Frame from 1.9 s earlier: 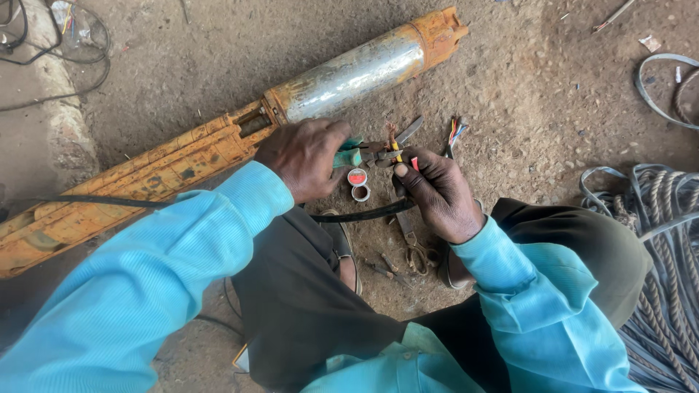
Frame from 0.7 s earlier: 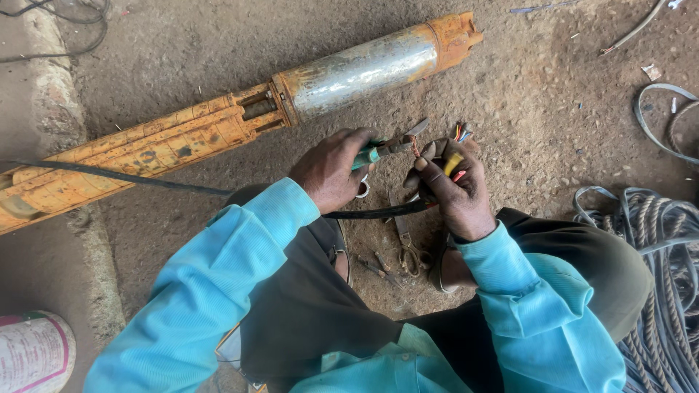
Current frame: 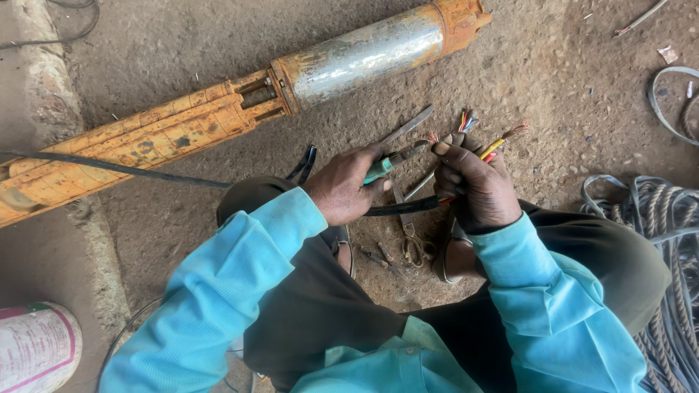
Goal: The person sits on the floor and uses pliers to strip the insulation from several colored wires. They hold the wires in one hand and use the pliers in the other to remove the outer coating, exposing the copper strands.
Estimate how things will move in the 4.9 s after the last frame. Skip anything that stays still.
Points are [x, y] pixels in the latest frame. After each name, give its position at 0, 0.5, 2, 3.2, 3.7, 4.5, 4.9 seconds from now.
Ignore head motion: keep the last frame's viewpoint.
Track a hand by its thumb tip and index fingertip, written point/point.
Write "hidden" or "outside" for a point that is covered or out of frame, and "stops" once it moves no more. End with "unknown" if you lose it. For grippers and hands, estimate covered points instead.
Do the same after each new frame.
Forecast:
green-handled pliers: [383, 166] [393, 169] [388, 179] [395, 192] [323, 158] [374, 143] [415, 138]
black cable with red, yellow and blue wires: [406, 206] [415, 205] [413, 209] [424, 200] [408, 203] [395, 207] [398, 207]
left hand: [390, 184]/[387, 159] [404, 187]/[396, 166] [397, 183]/[380, 177] [420, 204]/[406, 214] [349, 159]/[347, 169] [364, 167]/[363, 114] [378, 148]/[397, 107]
right hand: [446, 148]/[444, 150] [437, 155]/[436, 154] [428, 169]/[431, 171] [422, 169]/[430, 176] [442, 155]/[450, 164] [447, 152]/[427, 117] [432, 160]/[420, 137]

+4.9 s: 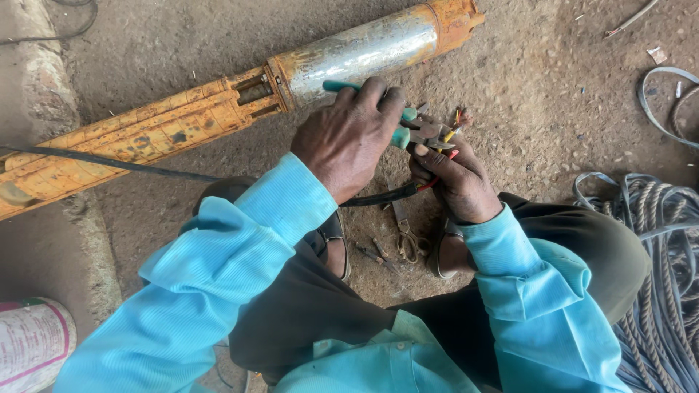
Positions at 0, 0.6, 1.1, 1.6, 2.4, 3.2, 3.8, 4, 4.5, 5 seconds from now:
green-handled pliers: [404, 127] [378, 157] [372, 158] [378, 160] [373, 164] [381, 165] [391, 137] [393, 142] [382, 167] [374, 180]
black cable with red, yellow and blue wires: [388, 196] [398, 195] [400, 196] [408, 196] [399, 194] [405, 191] [399, 210] [401, 211] [416, 195] [402, 187]
left hand: [367, 137]/[386, 95] [393, 173]/[384, 160] [381, 172]/[382, 146] [385, 164]/[379, 134] [389, 177]/[389, 156] [399, 166]/[389, 143] [376, 150]/[407, 84] [382, 144]/[394, 103] [393, 179]/[380, 175] [385, 210]/[360, 214]
right hand: [421, 149]/[409, 125] [418, 150]/[419, 138] [416, 153]/[415, 140] [418, 151]/[417, 146] [405, 155]/[403, 155] [425, 152]/[429, 149] [451, 167]/[460, 185] [458, 166]/[461, 178] [429, 153]/[433, 157] [414, 164]/[417, 154]

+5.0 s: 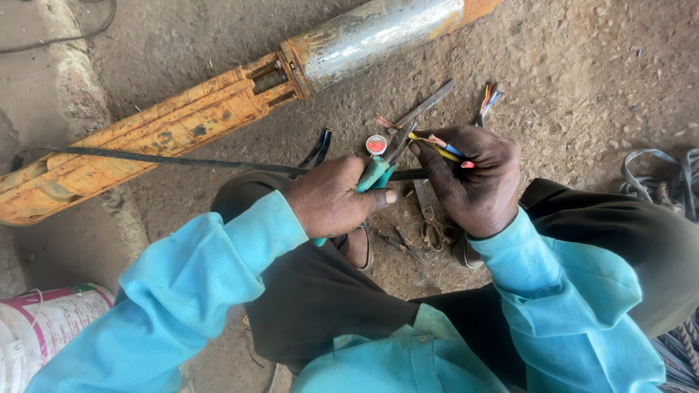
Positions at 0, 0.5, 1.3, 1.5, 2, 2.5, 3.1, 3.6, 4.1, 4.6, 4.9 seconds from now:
green-handled pliers: [379, 167] [376, 162] [376, 155] [400, 170] [395, 159] [412, 163] [386, 157] [382, 167] [394, 166] [376, 171] [376, 179]
black cable with red, yellow and blue wires: [406, 175] [413, 178] [399, 190] [420, 181] [420, 165] [428, 175] [409, 158] [405, 169] [415, 166] [415, 180] [418, 179]
left hand: [391, 199]/[365, 203] [406, 174]/[392, 169] [394, 172]/[386, 176] [416, 193]/[412, 184] [413, 181]/[406, 183] [428, 181]/[417, 174] [407, 170]/[396, 174] [410, 173]/[404, 168] [420, 173]/[410, 181] [393, 195]/[394, 187] [398, 196]/[390, 192]
right hand: [420, 150]/[423, 138] [417, 147]/[422, 138] [442, 124]/[421, 132] [488, 111]/[455, 119] [628, 102]/[630, 59] [492, 111]/[492, 110] [447, 201]/[469, 134] [414, 133]/[436, 113] [456, 122]/[458, 117] [445, 128]/[439, 125] [439, 135]/[435, 141]

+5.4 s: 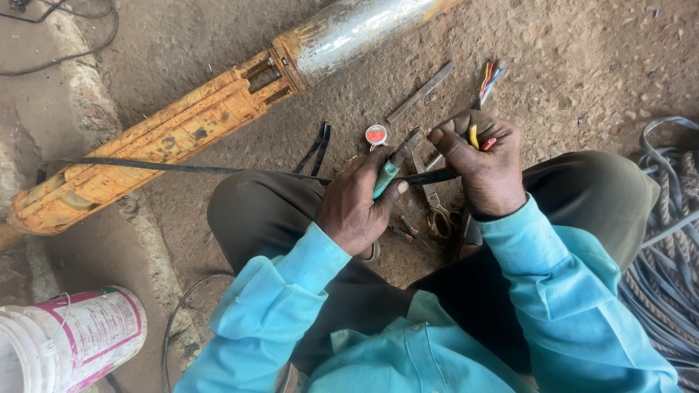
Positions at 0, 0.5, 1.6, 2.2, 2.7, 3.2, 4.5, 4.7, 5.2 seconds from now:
green-handled pliers: [389, 171] [394, 170] [345, 139] [384, 161] [387, 163] [376, 156] [403, 156] stops
black cable with red, yellow and blue wires: [426, 177] [431, 178] [414, 182] [414, 175] [411, 187] [408, 188] [426, 164] stops
left hand: [406, 181]/[389, 147] [412, 180]/[395, 153] [373, 149]/[371, 156] [423, 189]/[396, 176] [426, 199]/[402, 188] [389, 166]/[395, 168] [411, 172]/[408, 152] stops
right hand: [439, 137]/[442, 143] [432, 140]/[445, 152] [441, 135]/[443, 143] [502, 112]/[429, 111] [434, 156]/[432, 152] [437, 117]/[434, 121] [437, 134]/[443, 129] stops

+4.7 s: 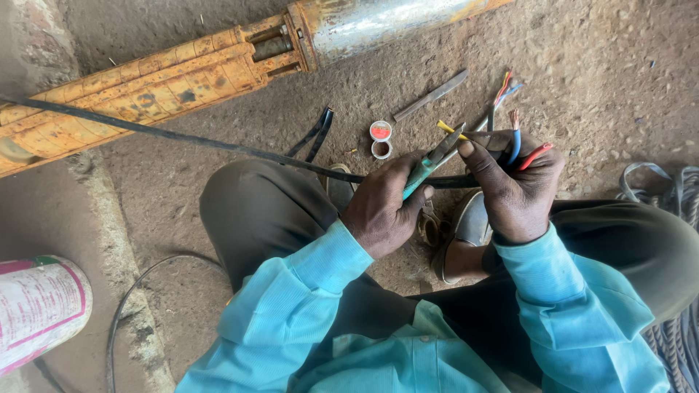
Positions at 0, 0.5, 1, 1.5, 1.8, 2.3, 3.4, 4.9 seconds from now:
green-handled pliers: [423, 168] [423, 168] [421, 165] [418, 164] [416, 166] [412, 165] [420, 123] [401, 159]
black cable with red, yellow and blue wires: [448, 181] [448, 181] [446, 183] [442, 182] [442, 182] [442, 182] [433, 189] [436, 168]
left hand: [432, 188]/[424, 166] [429, 185]/[421, 162] [426, 178]/[419, 158] [424, 181]/[420, 158] [425, 182]/[422, 154] [425, 177]/[417, 168] [410, 132]/[430, 79] [423, 177]/[398, 182]
right hand: [466, 149]/[474, 146] [465, 148]/[471, 146] [465, 146]/[471, 148] [461, 146]/[465, 144] [459, 147]/[463, 145] [457, 148]/[461, 146] [494, 143]/[493, 151] [456, 146]/[462, 138]

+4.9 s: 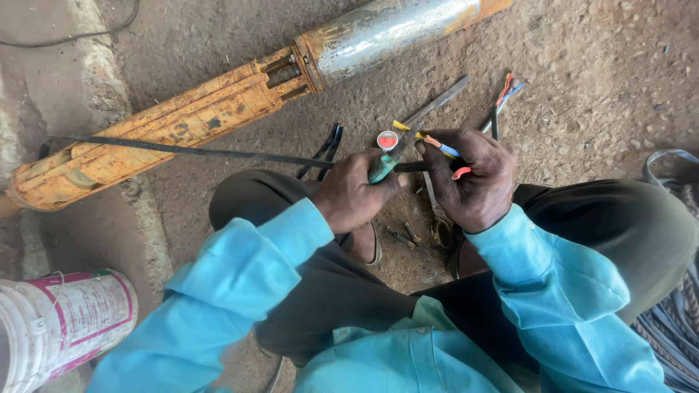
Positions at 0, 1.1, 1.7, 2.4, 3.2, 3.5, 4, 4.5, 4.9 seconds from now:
green-handled pliers: [386, 164] [405, 143] [381, 183] [402, 135] [425, 86] [456, 70] [442, 92] [428, 113] [417, 131]
black cable with red, yellow and blue wires: [411, 167] [408, 202] [344, 168] [403, 195] [411, 169] [421, 158] [439, 136] [454, 152] [449, 142]
left hand: [407, 178]/[386, 185] [406, 139]/[400, 133] [397, 206]/[379, 209] [401, 139]/[400, 121] [423, 92]/[404, 86] [429, 76]/[421, 70] unknown
right hand: [426, 146]/[431, 138] [465, 144]/[460, 151] [422, 167]/[422, 152] [456, 138]/[454, 146] [453, 101]/[452, 109] [442, 84]/[470, 95] [476, 51]/[508, 64] [496, 85]/[498, 94] [549, 65]/[511, 63]

